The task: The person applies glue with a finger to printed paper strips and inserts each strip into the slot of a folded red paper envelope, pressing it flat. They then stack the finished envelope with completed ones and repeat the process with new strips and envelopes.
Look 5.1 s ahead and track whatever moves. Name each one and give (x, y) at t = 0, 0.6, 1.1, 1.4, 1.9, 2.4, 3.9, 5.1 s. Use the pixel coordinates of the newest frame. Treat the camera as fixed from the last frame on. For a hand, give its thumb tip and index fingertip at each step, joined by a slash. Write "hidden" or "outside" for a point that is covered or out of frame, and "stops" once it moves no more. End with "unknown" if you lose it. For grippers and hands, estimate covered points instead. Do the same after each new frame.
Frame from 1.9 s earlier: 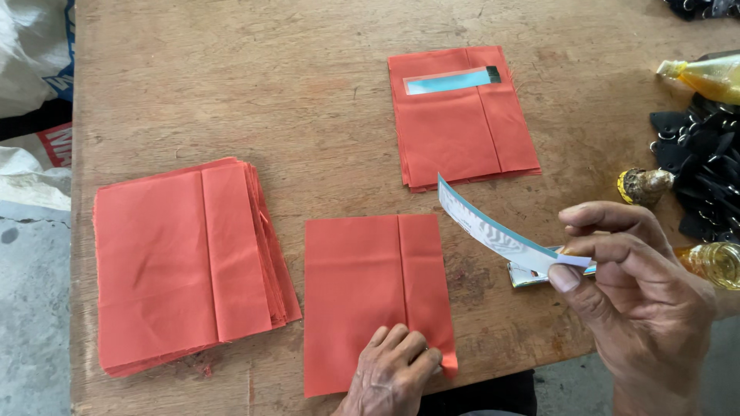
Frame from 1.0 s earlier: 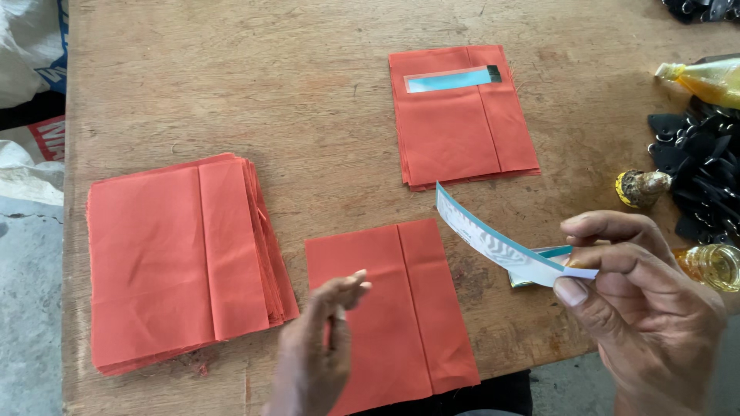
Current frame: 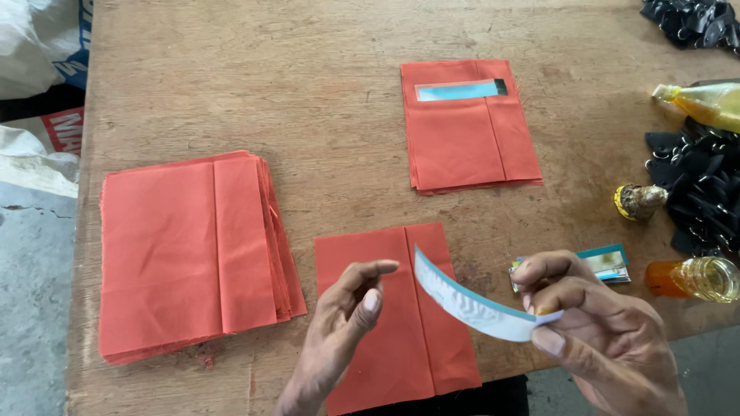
printed paper strip with teal edge: (476, 310) (399, 277) (382, 269) stops
left hand: (379, 294)/(394, 275) (352, 284)/(340, 283) (339, 273)/(328, 272) (340, 273)/(329, 270) (341, 272)/(330, 270) (341, 272)/(331, 270) (319, 269)/(276, 241) (321, 267)/(281, 239)
right hand: (541, 334)/(536, 321) (456, 270)/(457, 265) (431, 257)/(437, 255) (432, 256)/(436, 252) (431, 255)/(437, 253) (429, 253)/(436, 251) (437, 256)/(461, 222) (432, 257)/(459, 220)

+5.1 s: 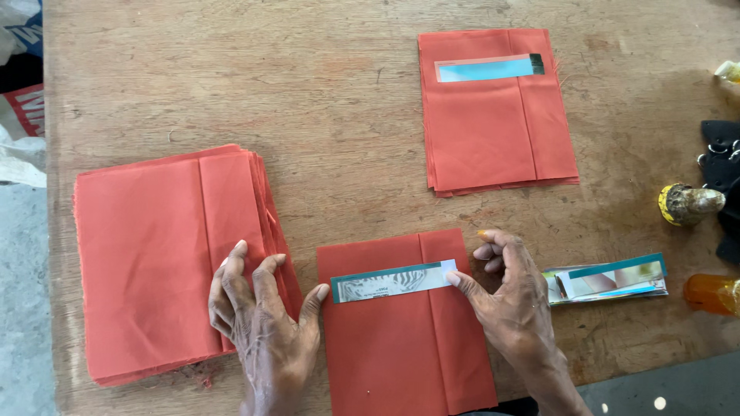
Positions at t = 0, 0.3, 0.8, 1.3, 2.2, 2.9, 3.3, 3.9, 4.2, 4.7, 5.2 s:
left hand: (326, 289)/(280, 259) (326, 289)/(281, 257) (328, 291)/(308, 256) (313, 297)/(352, 282) (427, 340)/(400, 280) (432, 344)/(401, 278) (425, 333)/(398, 278) (395, 343)/(347, 286) (368, 342)/(336, 295) (370, 344)/(347, 300) (376, 337)/(356, 293)
right hand: (452, 276)/(485, 235) (451, 277)/(484, 235) (451, 277)/(483, 236) (452, 279)/(480, 235) (453, 281)/(477, 238) (429, 284)/(457, 215) (446, 324)/(454, 263) (466, 329)/(476, 268) (456, 332)/(477, 270) (463, 337)/(488, 279) (427, 326)/(446, 264)

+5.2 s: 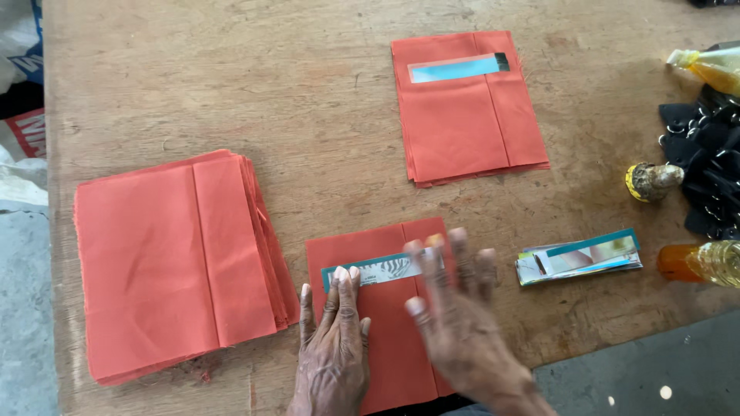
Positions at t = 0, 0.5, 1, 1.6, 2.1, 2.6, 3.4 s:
left hand: (364, 318)/(342, 274) (362, 313)/(343, 273) (373, 309)/(362, 263) (358, 318)/(300, 274) (355, 312)/(333, 267) (342, 274)/(340, 265) (372, 301)/(313, 235)
right hand: (410, 299)/(422, 239) (434, 305)/(450, 247) (452, 305)/(475, 248) (452, 300)/(464, 244) (458, 297)/(471, 241) (466, 286)/(500, 212) (426, 311)/(401, 183)

